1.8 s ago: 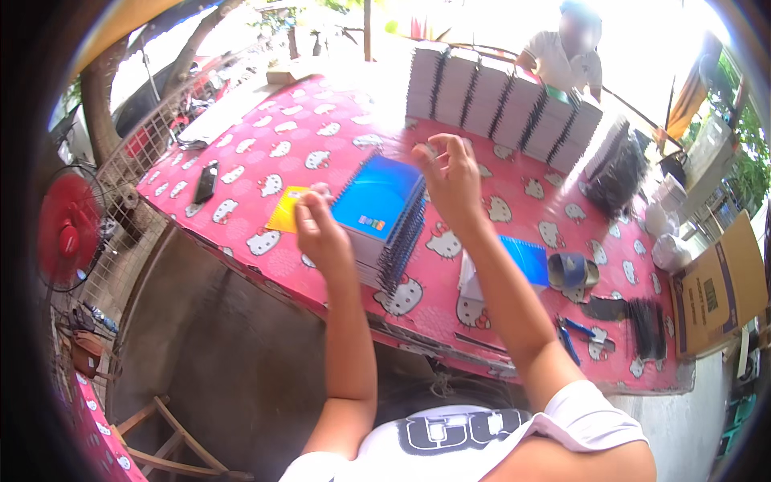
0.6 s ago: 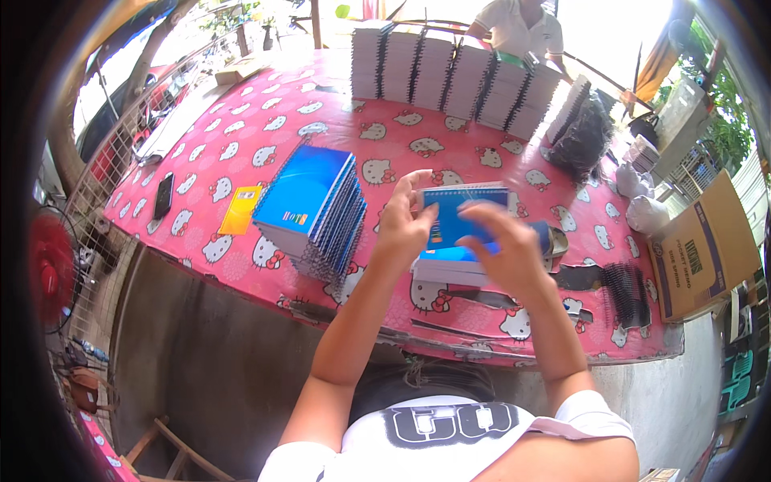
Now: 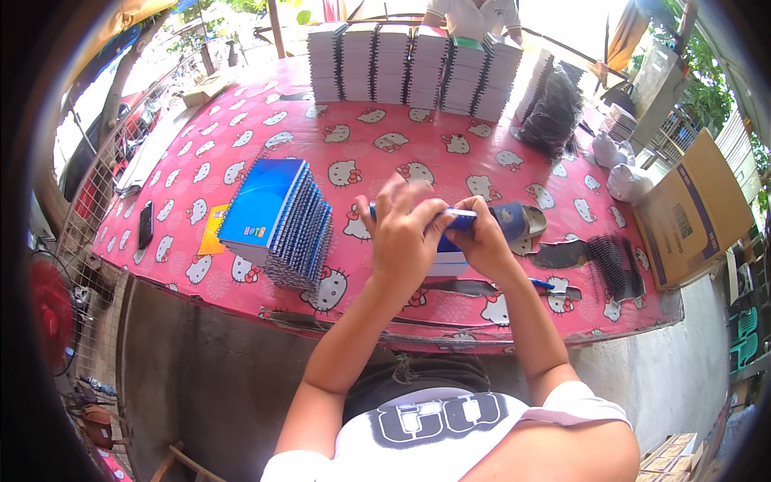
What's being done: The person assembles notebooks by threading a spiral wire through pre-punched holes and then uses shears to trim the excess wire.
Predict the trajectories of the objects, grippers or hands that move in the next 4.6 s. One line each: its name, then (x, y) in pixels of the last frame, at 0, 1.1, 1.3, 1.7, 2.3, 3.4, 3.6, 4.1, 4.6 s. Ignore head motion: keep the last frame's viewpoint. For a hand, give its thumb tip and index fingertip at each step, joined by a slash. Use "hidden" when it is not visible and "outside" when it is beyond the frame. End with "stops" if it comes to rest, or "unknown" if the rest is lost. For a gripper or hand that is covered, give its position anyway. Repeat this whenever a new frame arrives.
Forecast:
blue slide sandal: (518, 223) (518, 223) (518, 223) (518, 223) (518, 223) (536, 168) (517, 161) (497, 183) (505, 225)
blue-handled cutters: (540, 286) (540, 286) (540, 286) (540, 286) (540, 286) (540, 286) (540, 286) (540, 286) (519, 286)
black spiral wire: hidden (500, 216) (499, 216) (474, 216) (465, 216) (494, 210) (480, 206) (446, 203) (460, 241)
left hand: (440, 215)/(431, 204) (454, 220)/(437, 210) (455, 222)/(438, 210) (451, 223)/(438, 212) (446, 223)/(438, 211) (447, 211)/(431, 188) (426, 211)/(413, 190) (412, 209)/(406, 197) (455, 271)/(445, 259)
right hand: (453, 231)/(464, 209) (485, 217)/(490, 202) (482, 224)/(486, 212) (466, 222)/(473, 204) (464, 214)/(466, 210) (495, 193)/(488, 170) (487, 191)/(475, 167) (518, 202)/(519, 180) (517, 303)/(532, 279)

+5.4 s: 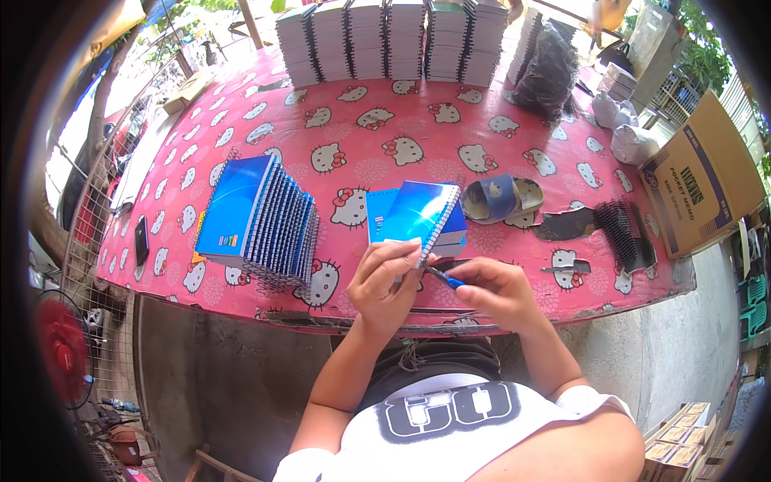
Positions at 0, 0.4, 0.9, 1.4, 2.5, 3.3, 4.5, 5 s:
blue notebook: (417, 217) (415, 213) (234, 206) stops
blue notebook: (385, 214) (385, 214) (385, 214) (385, 214) (400, 216) (425, 206) stops
blue-handled cutters: (448, 278) (507, 264) hidden hidden hidden (521, 274) stops
black spiral wire: (438, 224) (446, 211) (266, 202) (263, 203) (263, 203) hidden hidden hidden
black spiral wire: hidden hidden hidden hidden hidden hidden (512, 195) (476, 191)
left hand: (424, 260)/(420, 257) (432, 249)/(425, 238) (180, 240)/(195, 217) (158, 387)/(145, 324) (302, 216)/(329, 200) (423, 203)/(425, 176) (441, 198)/(426, 191) (439, 200)/(426, 188)
right hand: (460, 291)/(452, 275) (513, 263)/(512, 238) (273, 158)/(275, 135) (380, 244)/(360, 224) (399, 222)/(374, 215) (443, 219)/(448, 190) (513, 196)/(511, 178) (469, 199)/(455, 187)

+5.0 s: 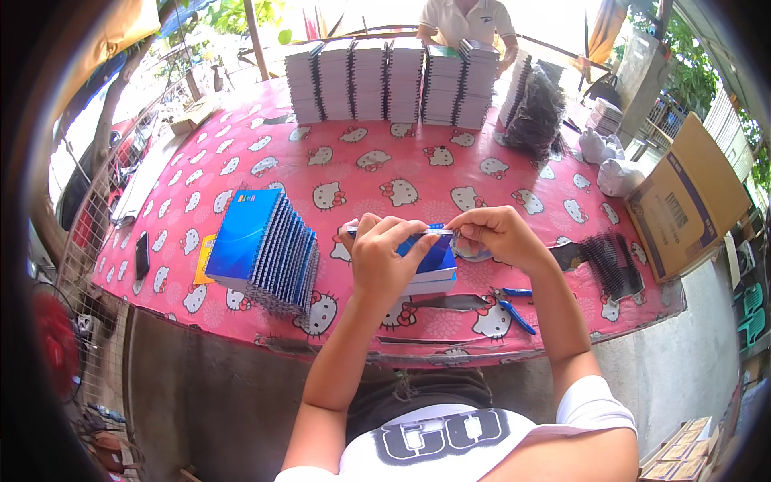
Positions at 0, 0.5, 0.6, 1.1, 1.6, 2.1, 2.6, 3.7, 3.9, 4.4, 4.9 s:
blue notebook: (414, 245) (411, 246) (411, 246) (410, 248) (412, 254) (425, 246) (424, 245) (404, 223) (409, 250) (408, 249) (378, 235)
blue slide sandal: (482, 242) (482, 242) (482, 242) (482, 242) (482, 242) (534, 180) (485, 188) (493, 236) stops
blue-handled cutters: (511, 304) (511, 304) (511, 304) (511, 304) (511, 304) (511, 304) (511, 304) (509, 305) (505, 304) (444, 300) (464, 286)
black spiral wire: (465, 230) (444, 232) (445, 230) (442, 235) (454, 242) (484, 236) (452, 226) (423, 207) (433, 250) (430, 249) (375, 209)
left hand: (432, 239)/(419, 227) (430, 240)/(418, 228) (429, 239)/(418, 228) (427, 242)/(417, 231) (429, 247)/(418, 238) (444, 240)/(425, 222) (417, 232)/(396, 213) (411, 237)/(406, 229) (427, 280)/(422, 271) (414, 286)/(416, 271) (336, 249)/(324, 258)
right hand: (459, 238)/(446, 227) (447, 233)/(450, 220) (444, 233)/(449, 222) (439, 237)/(446, 229) (475, 225)/(475, 212) (505, 213)/(504, 187) (479, 209)/(466, 186) (504, 320)/(517, 290) (500, 317)/(508, 293) (449, 319)/(455, 284) (477, 294)/(475, 277)

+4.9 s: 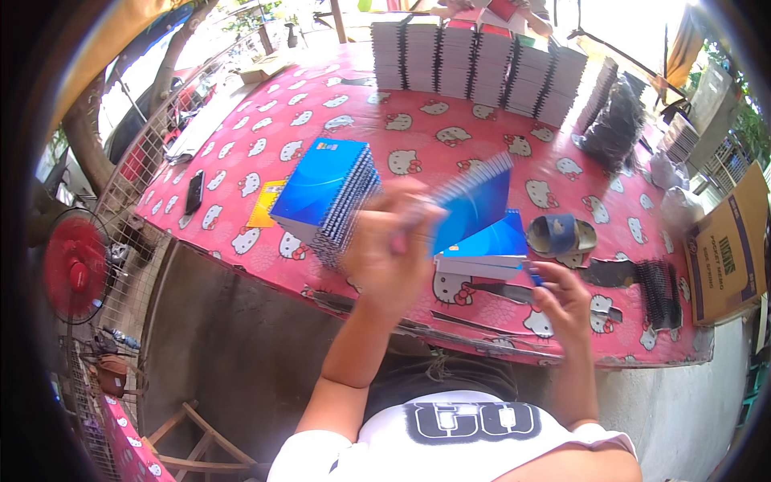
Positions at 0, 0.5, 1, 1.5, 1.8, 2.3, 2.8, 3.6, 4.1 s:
blue notebook: (464, 207) (317, 180) stops
blue notebook: (484, 239) (484, 239) (484, 239) (475, 230) (487, 197) (487, 228) (487, 232) (502, 230) (504, 231)
blue-handled cutters: (535, 277) hidden hidden hidden hidden (573, 302) stops
black spiral wire: (467, 180) (291, 161) (287, 170) (287, 170) (287, 170) (287, 170) hidden hidden hidden
bunch of black spiral wires: (659, 293) (659, 293) (659, 293) (659, 293) (659, 293) (659, 293) (659, 293) (639, 288) (632, 282)
left hand: (420, 213)/(407, 219) (266, 185)/(267, 181) (284, 259)/(258, 231) (413, 224)/(400, 192) (433, 200)/(420, 178) (452, 229)/(457, 199) (487, 229)/(487, 219) (497, 228)/(496, 217) (500, 227)/(495, 217)
right hand: (538, 289)/(538, 272) (530, 286)/(541, 258) (454, 249)/(438, 241) (453, 244)/(442, 239) (483, 217)/(464, 196) (500, 238)/(515, 218) (601, 225)/(620, 213) (655, 269)/(663, 266) (610, 276)/(650, 265)

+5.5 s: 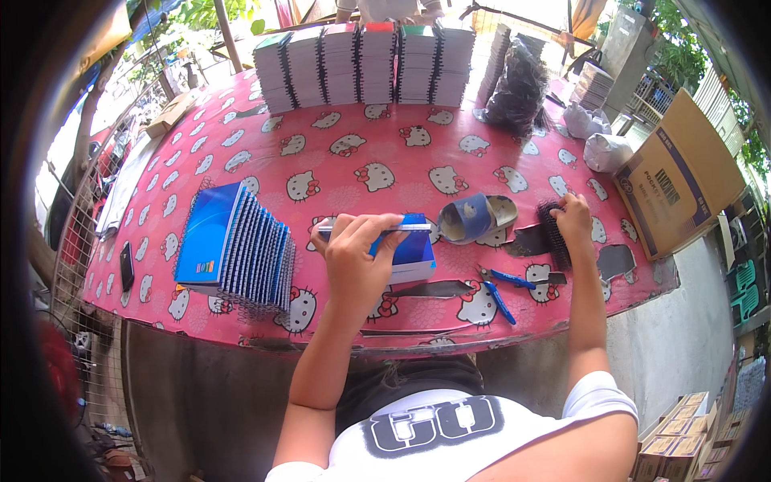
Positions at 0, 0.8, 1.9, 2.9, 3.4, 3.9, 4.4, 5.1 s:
blue slide sandal: (477, 218) (477, 218) (477, 218) (477, 218) (477, 218) (477, 218) (470, 192) (464, 174)
black spiral wire: (559, 212) (448, 217) (446, 222) (438, 216) (430, 217) (433, 217) (433, 223) (452, 225)
left hand: (400, 234)/(394, 219) (408, 233)/(393, 222) (406, 234)/(394, 214) (401, 229)/(389, 218) (405, 233)/(395, 216) (403, 231)/(402, 206) (401, 236)/(401, 217) (407, 232)/(379, 221)
right hand: (554, 209)/(561, 204) (440, 225)/(428, 215) (432, 234)/(427, 204) (428, 225)/(428, 209) (424, 219)/(426, 210) (416, 227)/(421, 209) (436, 213)/(437, 202) (486, 202)/(483, 178)

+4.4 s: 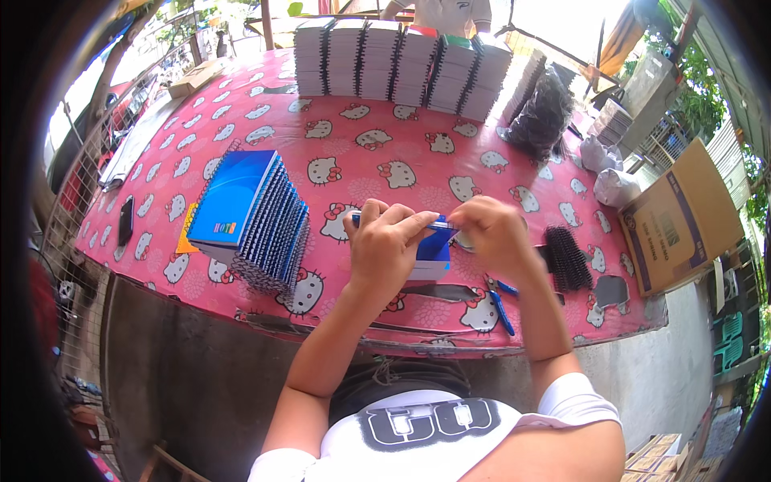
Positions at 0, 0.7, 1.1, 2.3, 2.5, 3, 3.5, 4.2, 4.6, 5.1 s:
blue notebook: (418, 237) (420, 232) (418, 231) (416, 233) (416, 232) (418, 230) (417, 227) (420, 229) (424, 223) (408, 225)
blue slide sandal: (502, 202) (488, 186) (471, 191) (456, 185) (469, 182) (436, 183) (450, 169) (476, 187) (478, 222) (478, 222)
black spiral wire: (458, 225) (478, 230) (486, 228) (469, 224) (468, 221) (463, 217) (448, 211) (425, 212) (429, 207) (410, 211)
left hand: (426, 232)/(430, 214) (433, 229)/(409, 214) (437, 229)/(412, 215) (402, 215)/(385, 194) (400, 218)/(385, 198) (400, 218)/(382, 194) (384, 213)/(372, 188) (392, 224)/(385, 205) (400, 225)/(386, 204) (398, 222)/(395, 207)
right hand: (462, 217)/(465, 206) (503, 217)/(505, 193) (479, 207)/(472, 188) (447, 207)/(443, 182) (450, 202)/(448, 185) (443, 203)/(441, 189) (434, 199)/(429, 182) (490, 210)/(496, 190) (484, 214)/(495, 188) (431, 229)/(432, 196)

